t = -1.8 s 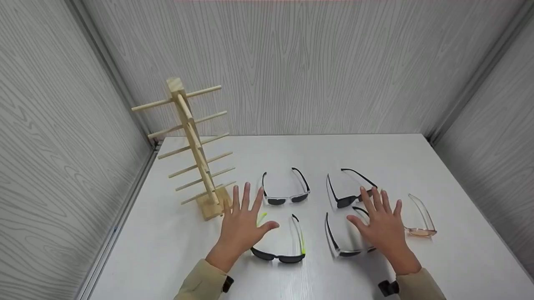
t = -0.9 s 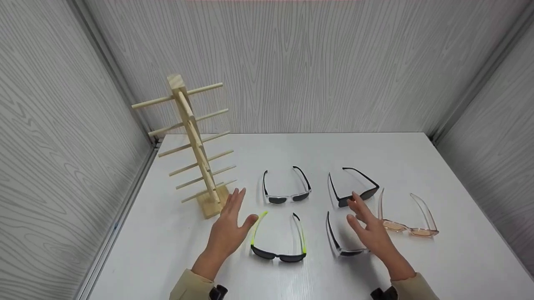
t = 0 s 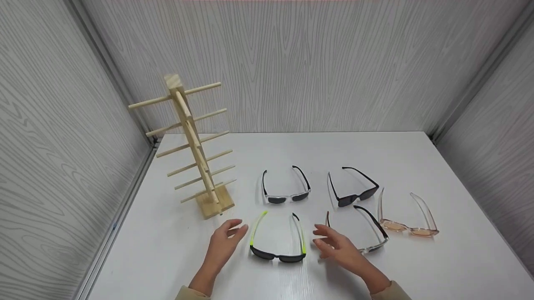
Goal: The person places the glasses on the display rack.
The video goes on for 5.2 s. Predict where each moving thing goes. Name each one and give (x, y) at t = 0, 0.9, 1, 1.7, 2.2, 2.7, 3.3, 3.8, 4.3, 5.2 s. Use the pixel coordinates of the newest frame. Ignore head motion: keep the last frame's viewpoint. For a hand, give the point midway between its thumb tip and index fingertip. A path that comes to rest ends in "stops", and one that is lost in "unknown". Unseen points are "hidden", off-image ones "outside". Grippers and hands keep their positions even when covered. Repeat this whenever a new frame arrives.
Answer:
black sunglasses with neon green arms: (277, 256) (277, 256) (277, 256) (279, 256) (281, 254) (277, 251) (271, 248) (263, 248) (249, 250) (233, 225)
left hand: (242, 218) (250, 235) (251, 236) (253, 239) (254, 236) (247, 232) (239, 231) (229, 234) (216, 234) (201, 216)
right hand: (311, 229) (299, 246) (297, 247) (297, 238) (297, 228) (293, 224) (284, 219) (276, 217) (263, 220) (248, 200)

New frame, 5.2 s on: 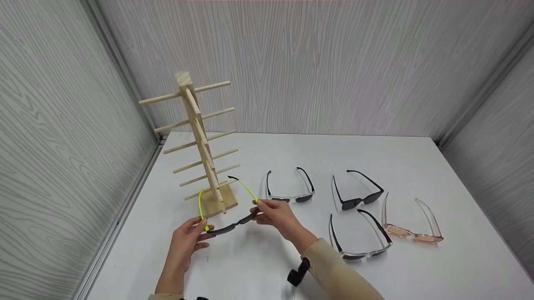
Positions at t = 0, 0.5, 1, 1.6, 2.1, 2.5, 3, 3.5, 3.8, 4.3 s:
black sunglasses with neon green arms: (236, 224) (228, 214) (227, 208) stops
left hand: (205, 214) (197, 205) (195, 200) (193, 199) (192, 202) (191, 203) (193, 214) (205, 222) (214, 224) (222, 222)
right hand: (251, 200) (244, 191) (242, 188) (239, 191) (242, 192) (242, 194) (249, 199) (253, 205) (259, 209) (276, 207)

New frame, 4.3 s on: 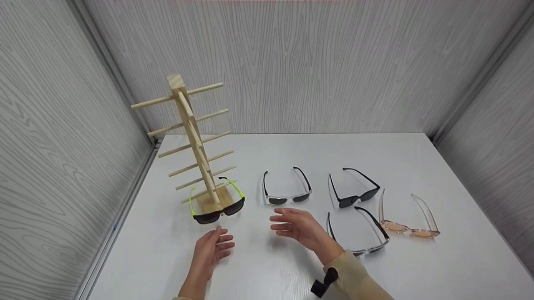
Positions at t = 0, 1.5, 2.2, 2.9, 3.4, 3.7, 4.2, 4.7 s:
left hand: (220, 224) (267, 219) (286, 222) (314, 231) (327, 237) (333, 240) stops
right hand: (274, 207) (346, 206) (396, 216) (404, 230) (392, 233) (387, 233) stops

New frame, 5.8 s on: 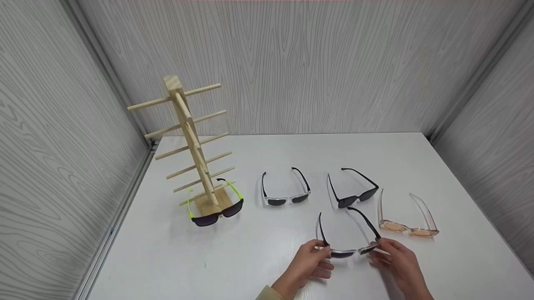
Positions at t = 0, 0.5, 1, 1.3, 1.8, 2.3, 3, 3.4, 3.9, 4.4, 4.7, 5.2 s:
clear-framed sunglasses with black arms: (356, 251) (350, 248) (342, 245) (336, 242) (325, 239) (314, 235) (299, 233) (289, 232) (280, 232) (267, 228) (256, 226) (237, 221)
left hand: (326, 243) (319, 239) (311, 234) (305, 232) (294, 229) (283, 227) (266, 226) (257, 226) (247, 228) (234, 227) (222, 226) (202, 222)
right hand: (374, 234) (367, 231) (360, 227) (354, 226) (343, 221) (331, 217) (316, 214) (307, 213) (296, 209) (283, 204) (272, 202) (255, 198)

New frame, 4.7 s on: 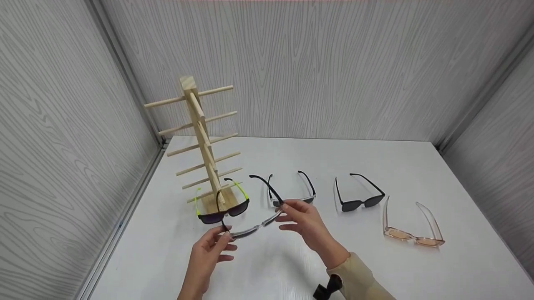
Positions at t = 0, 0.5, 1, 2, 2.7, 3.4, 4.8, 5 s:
clear-framed sunglasses with black arms: (260, 225) (242, 220) (232, 213) (223, 200) stops
left hand: (227, 224) (208, 219) (198, 212) (191, 198) (191, 196) (192, 206) (221, 231) (226, 231)
right hand: (277, 202) (261, 198) (250, 191) (241, 180) (241, 181) (249, 192) (284, 218) (288, 219)

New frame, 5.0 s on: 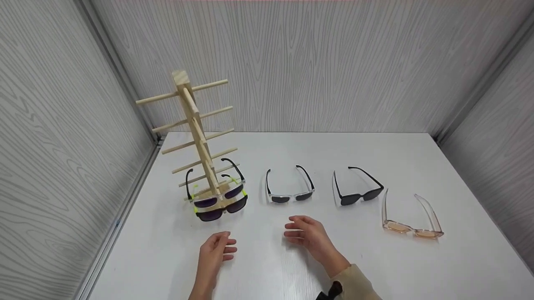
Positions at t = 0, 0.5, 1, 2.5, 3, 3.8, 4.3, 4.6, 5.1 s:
left hand: (225, 228) (242, 222) (254, 216) (268, 193) (267, 191) (267, 191) (269, 194) stops
right hand: (287, 214) (298, 213) (310, 208) (313, 189) (311, 186) (311, 187) (312, 189) (314, 189) (319, 190)

